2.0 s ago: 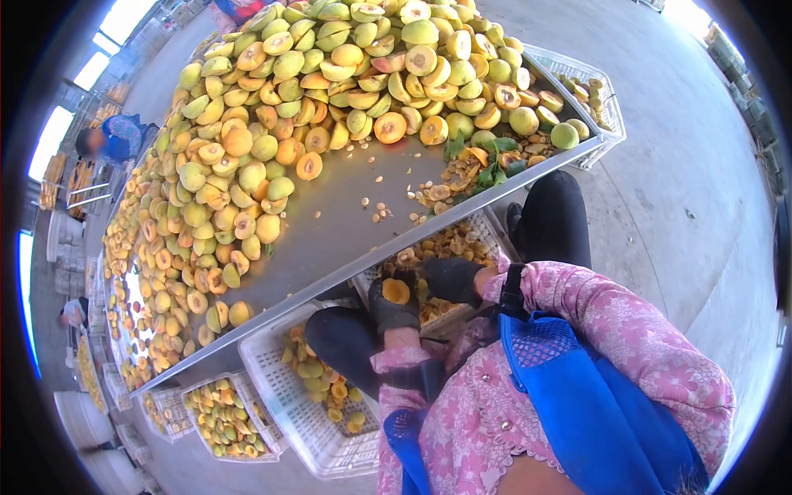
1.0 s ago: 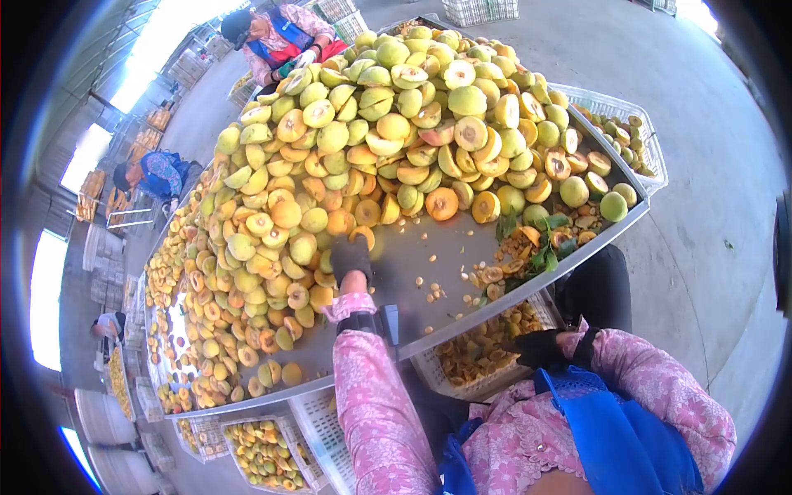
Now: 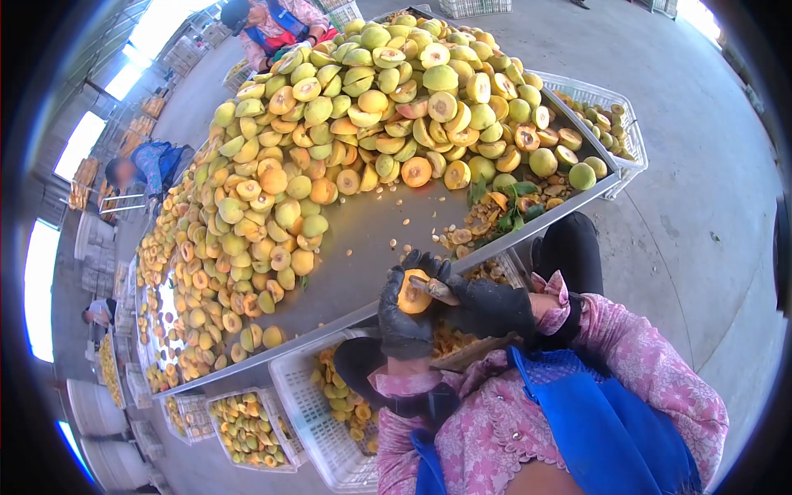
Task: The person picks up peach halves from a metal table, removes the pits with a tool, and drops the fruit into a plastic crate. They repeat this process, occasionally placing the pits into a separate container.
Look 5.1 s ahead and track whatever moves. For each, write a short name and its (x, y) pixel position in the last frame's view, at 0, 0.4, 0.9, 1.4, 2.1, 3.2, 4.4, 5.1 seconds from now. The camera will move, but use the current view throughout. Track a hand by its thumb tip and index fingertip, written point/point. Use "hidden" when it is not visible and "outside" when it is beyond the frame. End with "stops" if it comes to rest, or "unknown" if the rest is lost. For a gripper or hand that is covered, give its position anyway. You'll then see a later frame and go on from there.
metal pitting tool: (436, 290) (441, 295) (442, 314) (445, 326) (460, 305) (463, 293) (432, 290) (431, 309)
yellow peach half: (413, 292) (424, 298) (431, 311) (430, 312) (426, 321) hidden hidden hidden
pale yellow peach half: hidden hidden hidden hidden hidden (322, 245) (416, 294) (422, 303)
left hand: (390, 274)/(417, 254) (410, 283)/(423, 263) (443, 308)/(442, 289) (411, 302)/(421, 286) (430, 315)/(414, 298) (312, 231)/(324, 223) (407, 284)/(403, 258) (415, 290)/(423, 277)
right hand: (437, 313)/(428, 289) (446, 319)/(432, 301) (465, 335)/(454, 326) (454, 344)/(454, 344) (472, 332)/(470, 338) (469, 312)/(473, 317) (432, 318)/(418, 288) (443, 328)/(432, 319)

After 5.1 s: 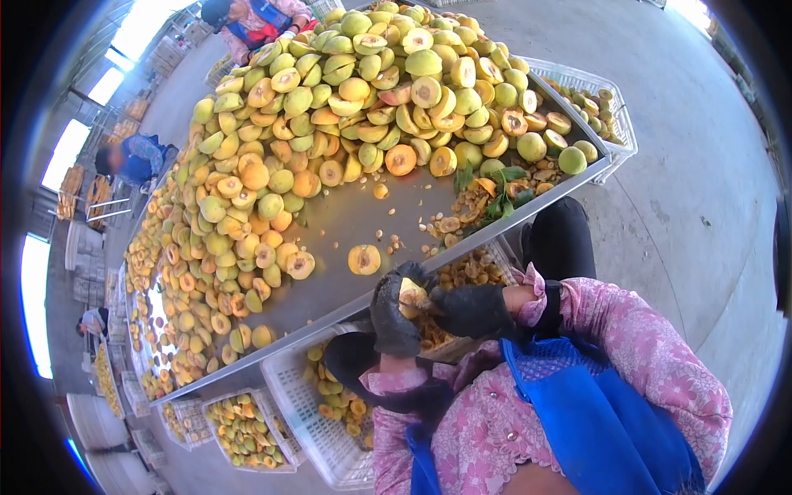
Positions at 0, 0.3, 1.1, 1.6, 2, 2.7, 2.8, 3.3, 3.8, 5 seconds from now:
metal pitting tool: (421, 301) (424, 308) (414, 320) (455, 290) (467, 300) (453, 306) (452, 302) (437, 309) (432, 311) (423, 329)
yellow peach half: (364, 260) (364, 260) (364, 260) (364, 260) (378, 253) (423, 304) (421, 308) (418, 313) (420, 313) (410, 317)
left hand: (403, 283)/(411, 268) (389, 284)/(405, 270) (376, 294)/(388, 273) (288, 361)/(287, 355) (372, 245)/(365, 242) (428, 301)/(423, 276) (430, 305)/(421, 278) (390, 304)/(411, 280) (387, 306)/(408, 281) (388, 306)/(403, 294)
right hand: (435, 320)/(422, 311) (426, 324)/(435, 328) (429, 339)/(421, 353) (473, 320)/(471, 319) (485, 316)/(479, 315) (459, 331)/(457, 330) (456, 325)/(458, 330) (449, 329)/(440, 318) (440, 333)/(416, 314) (428, 345)/(431, 355)

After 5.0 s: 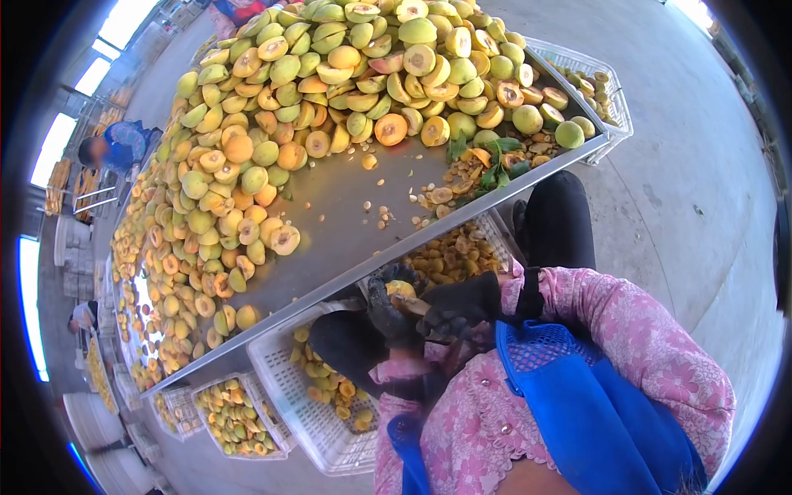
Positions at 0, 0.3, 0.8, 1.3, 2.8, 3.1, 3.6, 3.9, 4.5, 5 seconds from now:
metal pitting tool: (415, 304) (420, 304) (421, 288) (463, 297) (423, 276) (422, 278) (425, 299) (425, 300) (426, 311) (429, 307)
pale yellow peach half: (285, 240) (285, 240) (285, 240) (285, 240) (402, 285) (409, 285) (413, 293) (413, 299) (413, 293) (414, 290)
left hand: (377, 280)/(393, 268) (381, 280)/(394, 273) (384, 284)/(387, 271) (265, 282)/(258, 277) (385, 273)/(385, 242) (404, 275)/(390, 244) (396, 279)/(403, 257) (411, 288)/(412, 266) (388, 290)/(395, 265) (399, 290)/(405, 267)
right hand: (421, 322)/(423, 332) (429, 321)/(427, 330) (437, 312)/(436, 323) (479, 308)/(465, 299) (434, 308)/(428, 296) (436, 311)/(425, 294) (431, 318)/(422, 313) (451, 325)/(440, 316) (432, 323)/(433, 337) (442, 318)/(435, 333)

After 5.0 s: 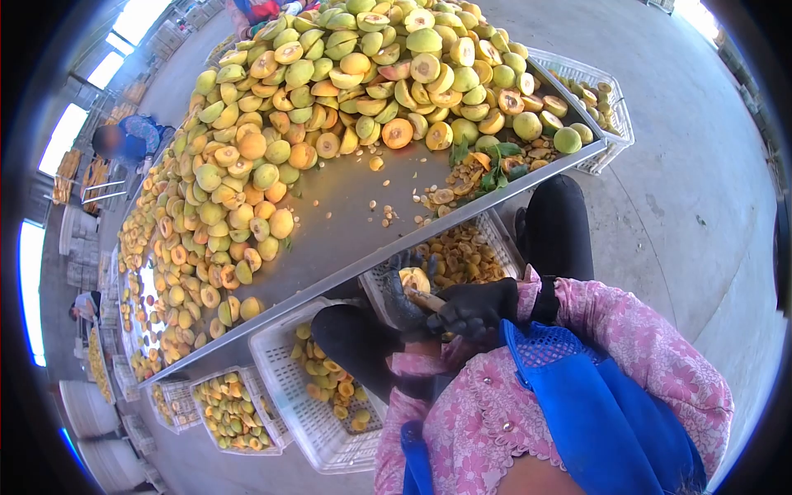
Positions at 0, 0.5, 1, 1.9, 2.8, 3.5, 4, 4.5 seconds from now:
metal pitting tool: (427, 299) (470, 306) (468, 289) (463, 260) (458, 218) (444, 267) (436, 268) (434, 278)
orange-yellow peach half: hidden hidden hidden (350, 220) (443, 255) (416, 272) stops
left hand: (399, 282)/(406, 261) (264, 339)/(264, 334) (257, 250)/(248, 251) (344, 209)/(341, 199) (439, 248)/(435, 228) (385, 256)/(410, 235) (383, 261)/(406, 237) (389, 267)/(406, 242)
right hand: (439, 310)/(433, 325) (481, 313)/(481, 308) (511, 299)/(512, 295) (469, 279)/(473, 280) (451, 240)/(444, 241) (454, 289)/(454, 274) (452, 294)/(454, 279) (439, 304)/(422, 292)

